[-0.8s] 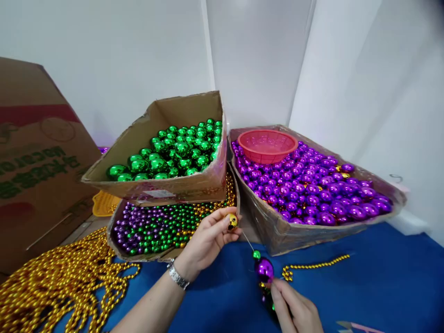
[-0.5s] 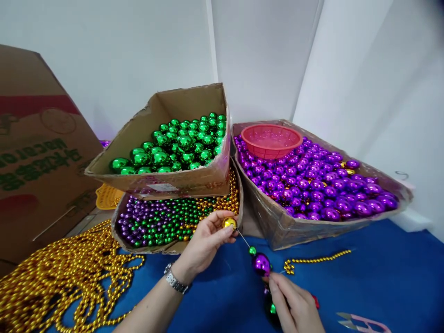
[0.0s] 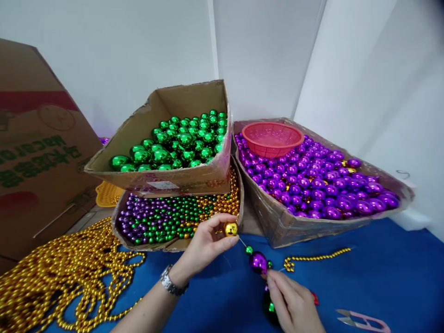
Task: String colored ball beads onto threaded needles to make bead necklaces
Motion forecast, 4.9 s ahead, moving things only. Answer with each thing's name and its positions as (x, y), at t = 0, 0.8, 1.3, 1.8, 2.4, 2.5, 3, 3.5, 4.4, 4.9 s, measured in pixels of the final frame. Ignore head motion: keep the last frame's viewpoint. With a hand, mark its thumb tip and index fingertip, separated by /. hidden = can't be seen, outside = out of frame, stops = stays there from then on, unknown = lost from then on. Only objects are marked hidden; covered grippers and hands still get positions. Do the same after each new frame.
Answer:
large gold ball bead: (231, 229) (231, 247) (229, 247) (226, 246) (225, 248) (225, 249) (223, 249) (221, 248) (221, 251) (221, 251)
threaded needle with purple and green beads: (258, 263) (254, 269) (252, 271) (251, 271) (251, 272) (250, 272) (248, 274) (244, 275) stops
left hand: (239, 239)/(239, 221) (237, 256)/(235, 234) (233, 254)/(232, 237) (229, 252)/(230, 235) (229, 254)/(228, 237) (229, 256)/(228, 238) (226, 257)/(227, 239) (226, 256)/(227, 239) (224, 259)/(223, 240) (224, 261)/(225, 240)
right hand: (272, 286)/(263, 280) (267, 288)/(257, 286) (264, 285)/(258, 273) (265, 281)/(258, 271) (265, 286)/(257, 287) (264, 285)/(256, 285) (262, 287)/(253, 287) (256, 291)/(250, 291) unknown

